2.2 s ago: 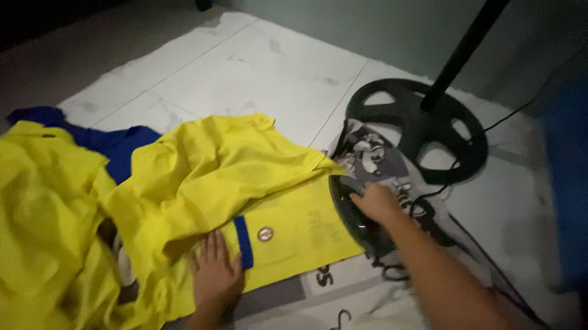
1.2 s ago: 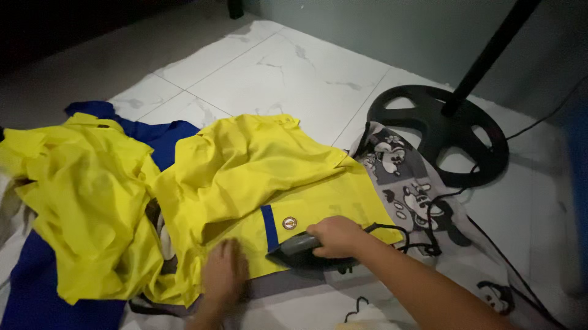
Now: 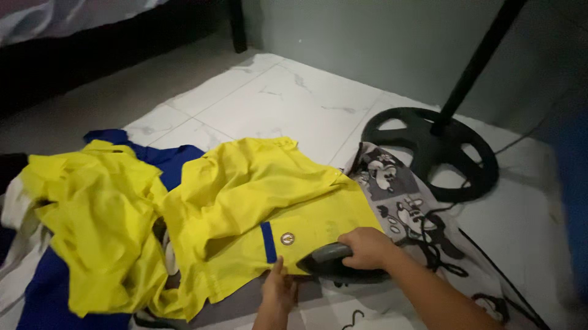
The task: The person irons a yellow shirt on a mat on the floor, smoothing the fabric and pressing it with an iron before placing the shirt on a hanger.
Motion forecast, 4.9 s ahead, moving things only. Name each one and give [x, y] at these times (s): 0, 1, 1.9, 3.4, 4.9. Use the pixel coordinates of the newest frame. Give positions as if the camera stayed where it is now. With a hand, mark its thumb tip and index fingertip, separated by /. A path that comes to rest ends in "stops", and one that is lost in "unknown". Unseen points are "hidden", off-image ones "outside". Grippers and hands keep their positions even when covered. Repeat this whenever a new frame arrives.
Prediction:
dark clothes iron with grey handle: [340, 262] [292, 273] [300, 280] [263, 236] [223, 279]
left hand: [281, 258]/[287, 263] [198, 283]/[208, 298] [179, 294]/[167, 300] [213, 219]/[220, 213] [225, 230]/[226, 234]
right hand: [347, 262]/[345, 250] [294, 272]/[295, 259] [304, 280]/[301, 264] [260, 229]/[270, 221] [223, 263]/[235, 261]

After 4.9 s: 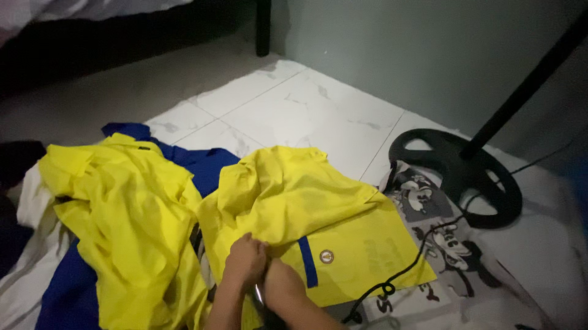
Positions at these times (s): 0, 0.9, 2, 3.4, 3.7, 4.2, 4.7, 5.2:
dark clothes iron with grey handle: [260, 295] [275, 307] [284, 315] [349, 262] [367, 249] [390, 243] [410, 243] [381, 257]
left hand: [265, 242]/[262, 245] [267, 238]/[263, 242] [267, 258]/[267, 237] [253, 248]/[253, 239] [256, 253]/[255, 238] stops
right hand: [261, 277]/[272, 276] [268, 275]/[279, 273] [287, 321]/[299, 304] [349, 247]/[357, 240] [369, 236]/[379, 232] [390, 229]/[402, 225] [409, 226]/[422, 227] [380, 243]/[384, 238]

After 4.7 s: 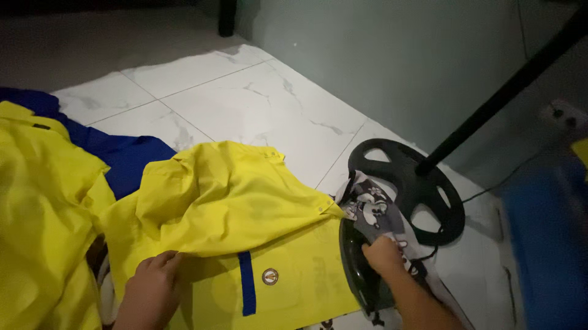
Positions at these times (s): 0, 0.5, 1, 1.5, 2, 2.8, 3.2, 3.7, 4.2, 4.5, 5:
dark clothes iron with grey handle: [363, 263] [330, 281] [260, 301] [213, 303] outside [204, 315] outside outside [294, 293] [292, 276] [295, 309]
left hand: [176, 277]/[181, 253] [175, 275]/[184, 253] [175, 280]/[179, 253] [173, 270]/[183, 252] [179, 275]/[189, 250] [174, 278]/[185, 257] [183, 279]/[189, 253] [180, 285]/[184, 264] [161, 265]/[161, 243] [190, 267]/[192, 256] [245, 256]/[230, 229]
right hand: [364, 245]/[376, 246] [331, 266]/[337, 259] [264, 298]/[271, 284] [219, 304]/[229, 288] outside [198, 305]/[215, 291] outside/[218, 326] outside/[266, 325] [297, 283]/[304, 274] [294, 265]/[300, 256] [306, 318]/[308, 305]

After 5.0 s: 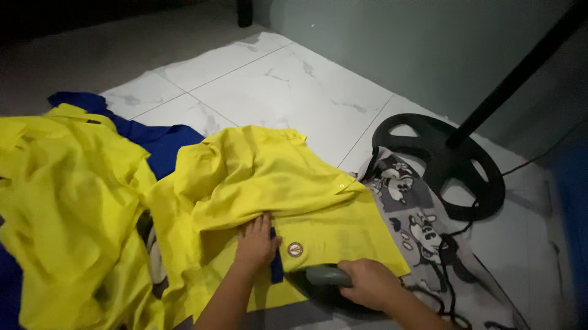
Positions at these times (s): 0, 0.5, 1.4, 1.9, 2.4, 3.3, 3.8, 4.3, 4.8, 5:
dark clothes iron with grey handle: [333, 286] [318, 260] [325, 294] [285, 310] [282, 316] [288, 301] [338, 300] [320, 243] [358, 227] [374, 225]
yellow shirt with blue-trimmed pocket: [264, 215] [264, 215] [264, 215] [264, 219] [269, 219] [264, 219] [270, 200] stops
left hand: [280, 239]/[264, 214] [269, 222]/[259, 198] [233, 316]/[213, 324] [196, 317]/[198, 313] [197, 313]/[202, 305] [191, 313]/[192, 305] [232, 294]/[214, 291] [280, 232]/[268, 214] [285, 229]/[265, 206] [286, 230]/[264, 205]
right hand: [344, 294]/[346, 283] [322, 263]/[326, 253] [328, 284]/[328, 271] [290, 296]/[289, 282] [286, 305]/[286, 289] [291, 279]/[293, 267] [332, 279]/[340, 268] [321, 229]/[325, 225] [359, 215]/[364, 212] [377, 210]/[379, 209]

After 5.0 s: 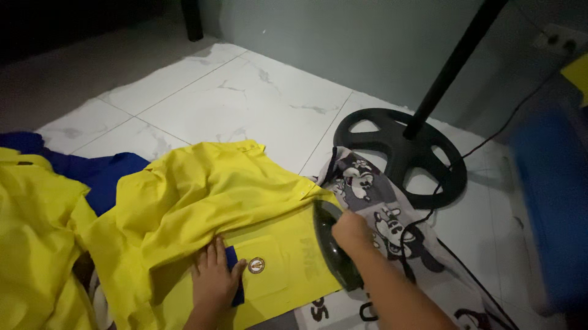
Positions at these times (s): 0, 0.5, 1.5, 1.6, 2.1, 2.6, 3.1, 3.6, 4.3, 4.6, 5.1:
dark clothes iron with grey handle: [335, 243] [368, 238] [392, 199] [393, 199] [397, 208] stops
yellow shirt with blue-trimmed pocket: [216, 235] [216, 235] [216, 235] [216, 235] [216, 235] [234, 236] [240, 240] [245, 236] [264, 265] [261, 272] [271, 258]
left hand: [244, 262]/[216, 238] [303, 242]/[277, 223] [403, 224]/[389, 220] [404, 223]/[391, 219] [314, 239]/[296, 225] [184, 284]/[175, 269] [176, 287]/[177, 282] [157, 300]/[163, 284] [207, 313]/[188, 311] [240, 329]/[277, 324] [210, 275]/[209, 257]
right hand: [339, 223]/[343, 221] [364, 219]/[375, 207] [401, 214]/[388, 214] [400, 214]/[389, 215] [351, 238]/[363, 227] [192, 283]/[190, 270] [186, 243]/[188, 228] [202, 224]/[205, 208] [257, 325]/[253, 295] [322, 327]/[297, 328] [423, 276]/[403, 263]

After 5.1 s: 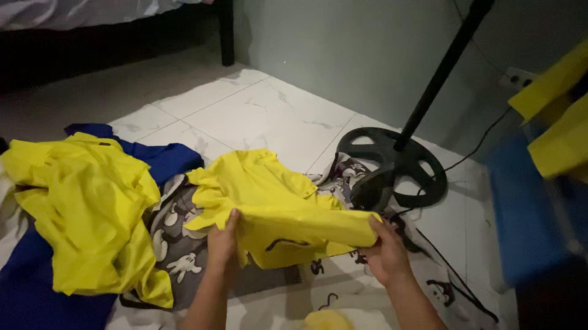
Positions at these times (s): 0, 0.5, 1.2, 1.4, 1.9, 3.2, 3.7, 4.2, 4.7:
yellow shirt with blue-trimmed pocket: [276, 211] [281, 212] [278, 214] [280, 213] [279, 210] [280, 208] [129, 205] [265, 232] [269, 227]
left hand: [236, 210]/[235, 204] [241, 215]/[249, 208] [284, 226]/[278, 219] [310, 226]/[300, 228] [303, 227]/[291, 224] [210, 179]/[217, 179] [67, 102]/[88, 117] [270, 175]/[265, 182] [283, 187]/[279, 179]
right hand: [374, 218]/[365, 214] [379, 217]/[376, 214] [349, 235]/[344, 225] [314, 248]/[312, 224] [307, 261]/[329, 226] [369, 208]/[367, 199] [284, 229]/[274, 212] [335, 251]/[335, 256] [337, 239]/[345, 248]

